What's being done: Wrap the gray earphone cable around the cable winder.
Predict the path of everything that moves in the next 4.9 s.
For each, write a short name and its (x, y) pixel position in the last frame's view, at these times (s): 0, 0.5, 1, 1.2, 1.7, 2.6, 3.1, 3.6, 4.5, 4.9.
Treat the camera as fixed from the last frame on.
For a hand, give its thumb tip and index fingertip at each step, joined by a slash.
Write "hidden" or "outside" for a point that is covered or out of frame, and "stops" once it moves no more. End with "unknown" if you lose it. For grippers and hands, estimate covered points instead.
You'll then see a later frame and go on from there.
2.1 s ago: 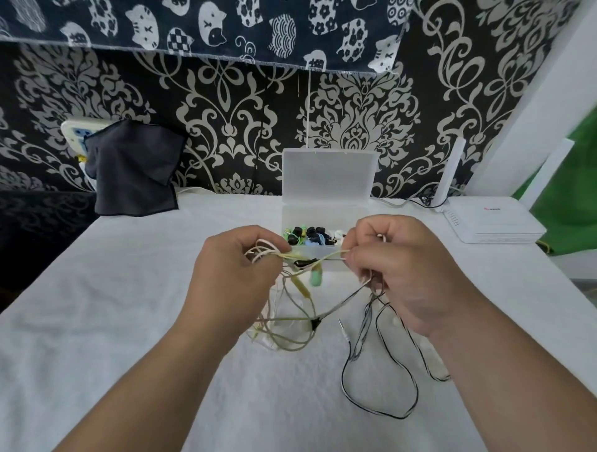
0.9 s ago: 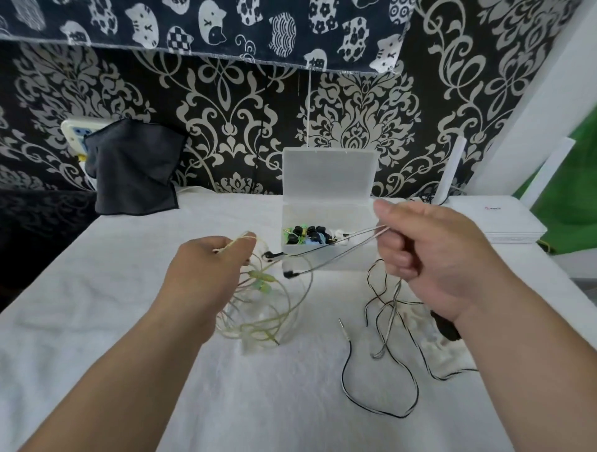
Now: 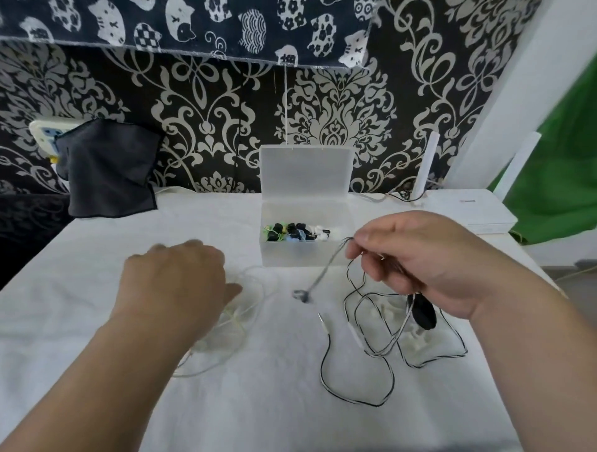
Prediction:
black-and-white striped gray earphone cable: (378, 322) (382, 295) (396, 296) (395, 291) (370, 314) (356, 317) (355, 316) (353, 313) (359, 323) (355, 310)
black cable winder: (423, 311) (423, 311) (425, 297) (416, 285) (358, 239) (338, 270) (334, 264) (325, 269) (327, 287) (312, 271)
tangled bunch of yellow, green and white earphones: (219, 326) (163, 313) stops
left hand: (245, 275)/(223, 247) (279, 225)/(290, 239) (302, 225)/(304, 249) (296, 228)/(301, 250) (309, 269)/(311, 257) (315, 262)/(333, 251) (330, 265)/(336, 239) (327, 276)/(325, 248) (341, 291)/(347, 239) (316, 273)/(323, 252)
right hand: (355, 237)/(352, 259) (393, 279)/(394, 272) (402, 296)/(442, 305) (415, 296)/(431, 296) (350, 258)/(349, 248) (345, 262)/(333, 256) (348, 263)/(337, 261) (347, 271)/(338, 263) (332, 269)/(331, 264) (349, 262)/(345, 261)

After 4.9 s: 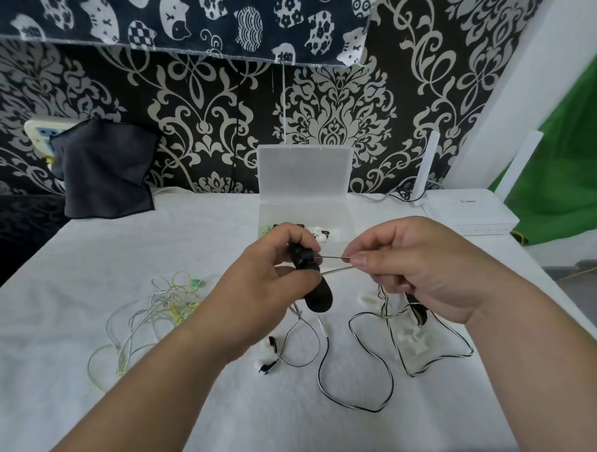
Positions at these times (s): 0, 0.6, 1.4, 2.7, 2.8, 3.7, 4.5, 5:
black-and-white striped gray earphone cable: (354, 315) (404, 289) (359, 314) (355, 312) (356, 313) (368, 309) (359, 330) (359, 308)
black cable winder: (310, 276) (261, 252) (302, 276) (283, 263) (285, 263) (312, 274) (297, 242) (317, 280)
left hand: (314, 277)/(321, 255) (273, 249)/(277, 228) (308, 278)/(323, 255) (290, 244)/(295, 230) (291, 244)/(296, 223) (306, 266)/(329, 254) (282, 241)/(294, 231) (310, 272)/(323, 261)
right hand: (348, 265)/(344, 264) (487, 182)/(481, 175) (324, 237)/(302, 254) (322, 243)/(332, 272) (326, 243)/(338, 275) (355, 223)/(348, 240) (303, 279)/(303, 310) (335, 228)/(332, 251)

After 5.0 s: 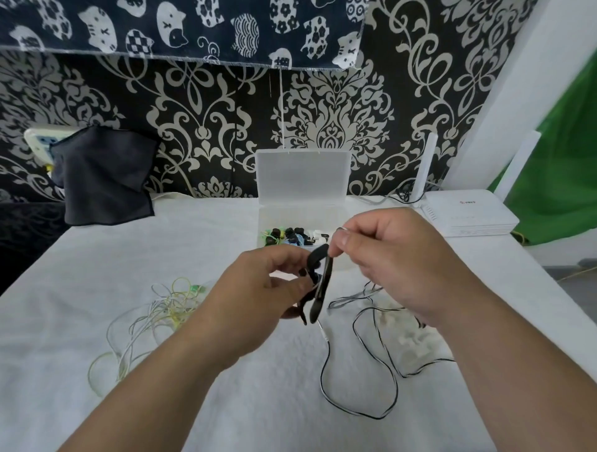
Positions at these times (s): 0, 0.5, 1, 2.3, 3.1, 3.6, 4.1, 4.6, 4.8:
black-and-white striped gray earphone cable: (359, 312) (353, 318) (352, 328) (366, 341) (369, 322) (357, 334) (364, 351) (360, 335) (364, 325)
black cable winder: (316, 284) (317, 256) (287, 251) (293, 242) (325, 287) (303, 249) (293, 242) (300, 264) (317, 279)
left hand: (310, 276)/(322, 265) (304, 255)/(317, 245) (274, 245)/(287, 241) (280, 236)/(293, 234) (315, 282)/(335, 273) (289, 245)/(302, 239) (278, 235)/(297, 239) (292, 260)/(301, 253) (305, 272)/(321, 264)
right hand: (333, 233)/(331, 256) (319, 266)/(322, 290) (306, 289)/(311, 318) (313, 283)/(315, 318) (343, 233)/(343, 240) (310, 272)/(305, 301) (299, 306)/(301, 313) (318, 253)/(325, 271) (331, 240)/(338, 242)

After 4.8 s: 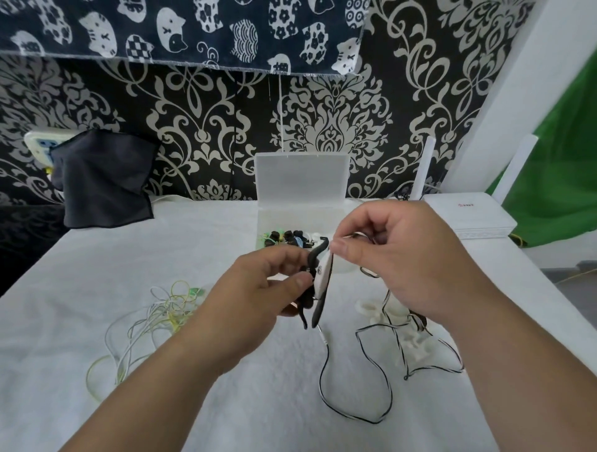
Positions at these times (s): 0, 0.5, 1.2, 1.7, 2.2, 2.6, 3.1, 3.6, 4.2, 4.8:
black-and-white striped gray earphone cable: (362, 328) (359, 326) (358, 328) (356, 328) (355, 314) (350, 312) (346, 314) (349, 314) (336, 321) (350, 345)
black cable winder: (315, 282) (327, 291) (323, 292) (316, 279) (322, 292) (324, 279) (328, 280) (328, 276) (318, 266) (273, 258)
left hand: (304, 275)/(320, 267) (319, 279)/(337, 274) (318, 279)/(335, 273) (308, 273)/(326, 268) (324, 284)/(334, 281) (316, 270)/(333, 266) (320, 274)/(335, 268) (313, 270)/(331, 259) (319, 262)/(322, 251) (265, 250)/(270, 245)
right hand: (330, 243)/(336, 246) (338, 231)/(335, 237) (333, 229)/(333, 243) (361, 211)/(356, 230) (351, 217)/(344, 238) (337, 228)/(333, 243) (331, 230)/(327, 244) (329, 244)/(329, 257) (318, 277)/(331, 284) (295, 285)/(291, 307)

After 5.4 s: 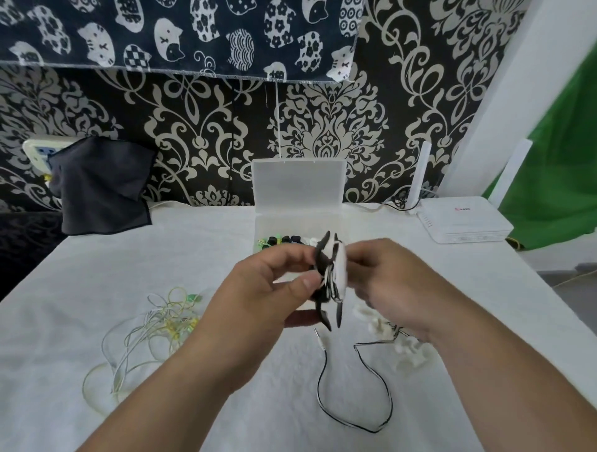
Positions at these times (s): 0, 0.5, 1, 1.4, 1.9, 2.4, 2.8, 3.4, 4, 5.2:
black-and-white striped gray earphone cable: (356, 343) (343, 320) (357, 315) (318, 307) (309, 296) (313, 280) (306, 317) (353, 342) (355, 338) (282, 286)
black cable winder: (327, 281) (288, 285) (322, 280) (244, 232) (171, 226) (224, 226) (270, 237) (301, 278) (323, 296) (261, 250)
left hand: (313, 276)/(326, 267) (281, 277)/(289, 273) (312, 276)/(324, 268) (233, 228)/(243, 224) (152, 222)/(156, 220) (211, 221)/(216, 217) (256, 233)/(262, 229) (292, 273)/(302, 266) (316, 284)/(325, 283) (242, 232)/(265, 239)
right hand: (330, 264)/(339, 287) (305, 278)/(307, 301) (324, 253)/(334, 279) (316, 320)/(305, 315) (370, 319)/(358, 298) (332, 307)/(340, 318) (289, 310)/(276, 290) (340, 244)/(344, 253) (353, 214)/(357, 254) (278, 298)/(268, 338)

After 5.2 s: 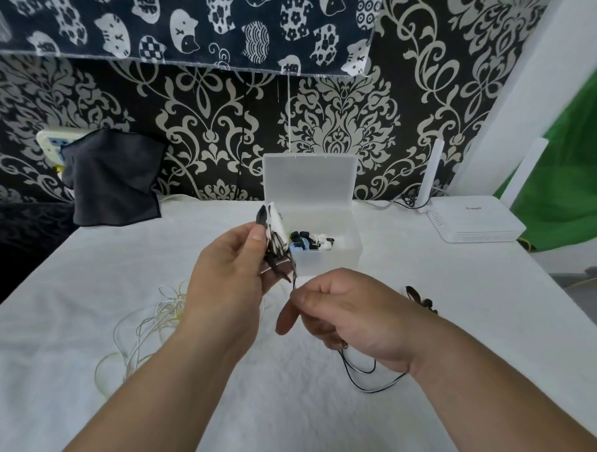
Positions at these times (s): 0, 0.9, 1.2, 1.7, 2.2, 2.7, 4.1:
black-and-white striped gray earphone cable: (294, 280) (341, 254) (337, 265) (364, 278) (383, 303) (344, 295) (305, 270)
black cable winder: (273, 244) (254, 229) (273, 250) (339, 289) (364, 310) (327, 252) (277, 226)
left hand: (255, 226)/(278, 233) (252, 221)/(254, 212) (271, 244)/(274, 239) (339, 280)/(349, 276) (364, 299)/(376, 293) (321, 239)/(321, 251) (258, 208)/(277, 214)
right hand: (290, 292)/(280, 331) (359, 253)/(369, 272) (347, 250)/(358, 286) (378, 206)/(375, 237) (392, 194)/(398, 257) (323, 284)/(329, 307) (302, 271)/(308, 285)

